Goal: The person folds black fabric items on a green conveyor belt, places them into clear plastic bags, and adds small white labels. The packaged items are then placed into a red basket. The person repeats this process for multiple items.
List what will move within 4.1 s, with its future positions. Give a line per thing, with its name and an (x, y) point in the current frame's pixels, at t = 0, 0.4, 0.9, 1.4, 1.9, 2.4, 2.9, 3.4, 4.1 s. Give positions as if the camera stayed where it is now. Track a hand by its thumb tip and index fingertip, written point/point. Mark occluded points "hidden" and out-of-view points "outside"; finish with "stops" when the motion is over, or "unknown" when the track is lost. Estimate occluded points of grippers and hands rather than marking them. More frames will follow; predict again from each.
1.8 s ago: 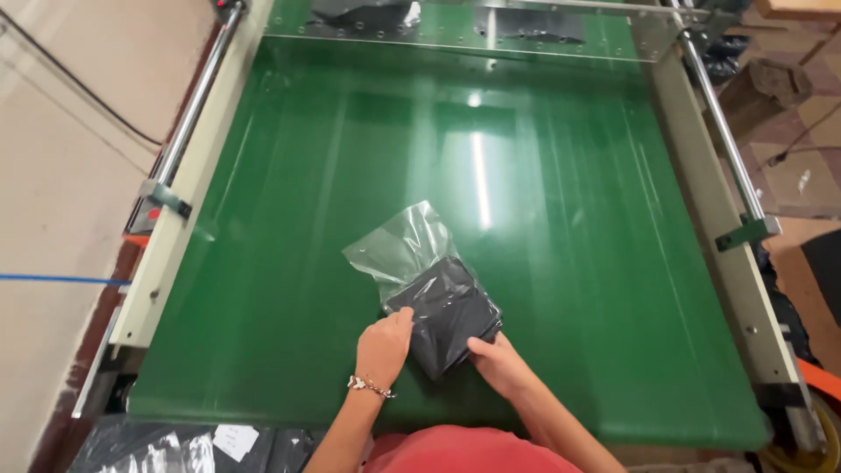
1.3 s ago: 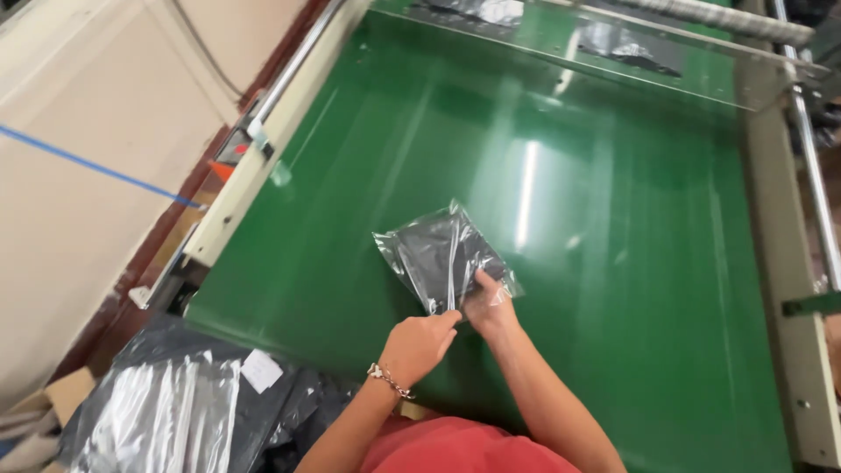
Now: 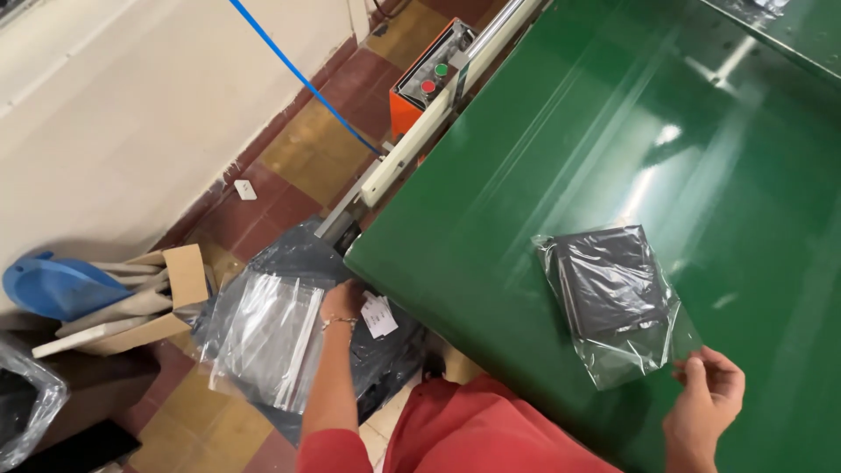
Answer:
clear bag with folded black items: (611, 296) (611, 296) (611, 296) (626, 290) (632, 282) (637, 276) (611, 298) (643, 306) outside
small white label: hidden (455, 357) (684, 418) (666, 397) (611, 282) (602, 251) (602, 251) (623, 280) outside
left hand: (362, 297)/(364, 288) (436, 352)/(436, 349) (628, 376)/(623, 353) (631, 352)/(620, 353) (635, 356)/(623, 357) (646, 362)/(641, 358) (671, 304)/(679, 285) (706, 314)/(685, 310) outside
right hand: (697, 362)/(706, 355) (543, 374)/(539, 351) (680, 428)/(667, 425) (662, 404)/(654, 398) (608, 300)/(610, 287) (611, 296)/(620, 285) (614, 378)/(598, 358) (616, 411)/(618, 407) outside

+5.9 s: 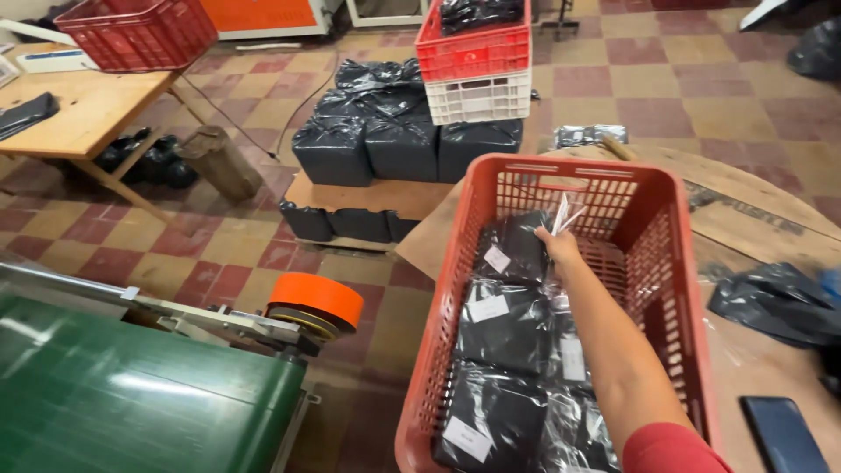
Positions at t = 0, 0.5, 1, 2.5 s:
clear bag with folded black items: (516, 250) (513, 255) (533, 272) hidden
small white label: (497, 259) (498, 264) (510, 279) hidden
right hand: (533, 229)/(545, 228) (537, 248)/(558, 226) (472, 309)/(484, 302) outside

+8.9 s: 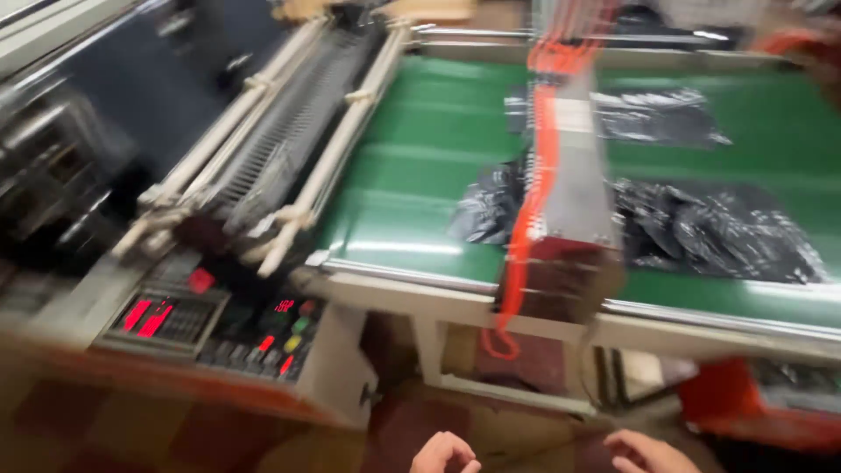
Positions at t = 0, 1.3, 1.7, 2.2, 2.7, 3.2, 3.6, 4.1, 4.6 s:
black plastic sheet: (703, 230) (703, 230) (703, 230) (703, 230) (702, 255) (687, 260) (682, 261) (687, 261) (708, 258)
black plastic sheet: (491, 204) (547, 203) (608, 216) (642, 246) stops
left hand: (478, 458)/(468, 465) (585, 227)/(581, 227) (691, 241)/(697, 241) (723, 267)/(718, 265) (774, 256)/(759, 246) (752, 266)/(741, 236) (723, 269)/(710, 238) (715, 270)/(707, 238) (768, 241)/(765, 215)
right hand: (621, 460)/(614, 447) outside outside/(830, 312) (797, 288)/(771, 263) outside outside outside outside (837, 222)/outside

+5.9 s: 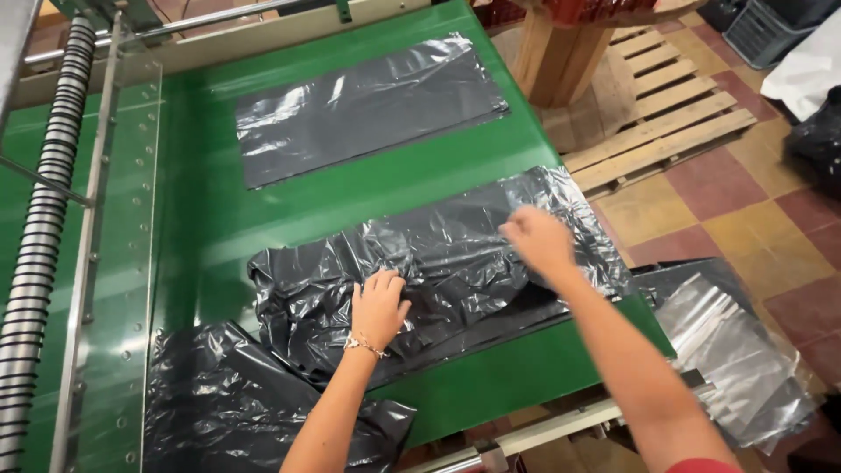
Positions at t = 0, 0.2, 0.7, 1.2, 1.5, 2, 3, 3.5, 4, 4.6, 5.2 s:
black plastic sheet: (438, 276) (446, 273) (434, 278) (427, 277) (435, 273) (411, 294) stops
black plastic sheet: (256, 401) (256, 401) (256, 401) (256, 401) (256, 401) (256, 401) (234, 457) (376, 399) (442, 323) (333, 382) (528, 348)
left hand: (408, 306)/(402, 284) (405, 302)/(400, 284) (344, 313)/(336, 300) (379, 297)/(368, 281) (420, 296)/(392, 264) (334, 318)/(296, 293) (277, 420)/(290, 403) (326, 387)/(324, 352) (305, 291)/(310, 284) (296, 280)/(306, 223) (373, 359)/(381, 332)
right hand: (504, 233)/(511, 232) (416, 274)/(429, 263) (424, 268)/(433, 248) (563, 240)/(564, 214) (511, 251)/(513, 224) (479, 276)/(489, 241) outside/(397, 456) (438, 328)/(425, 303) (585, 237)/(580, 235) (346, 309)/(313, 257) (563, 127)/(548, 102)

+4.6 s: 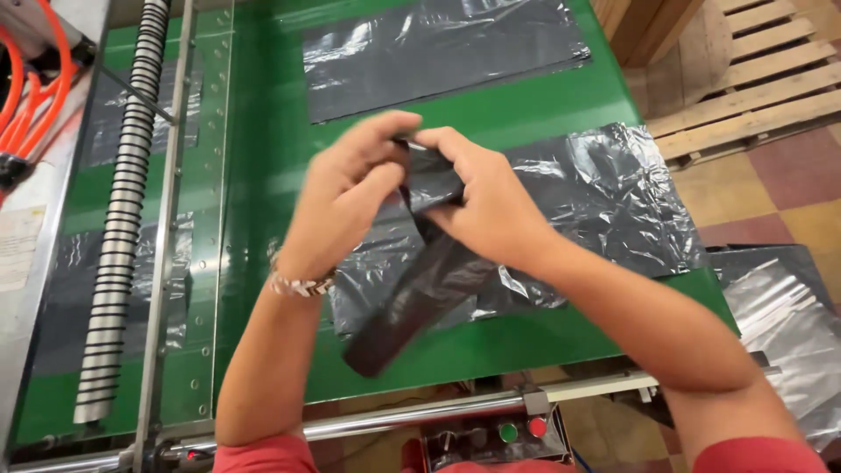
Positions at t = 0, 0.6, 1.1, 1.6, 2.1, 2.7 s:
black plastic sheet: (423, 269) (615, 262) (535, 172) (511, 197) (496, 223) (509, 221)
left hand: (392, 175)/(407, 119) (447, 268)/(456, 244) (291, 144)/(298, 133) (310, 250)/(315, 247) (340, 303)/(349, 301) (358, 187)/(338, 210)
right hand: (436, 209)/(410, 154) (697, 23)/outside outside (751, 173)/(731, 182) (685, 253)/(661, 249) (521, 229)/(522, 192)

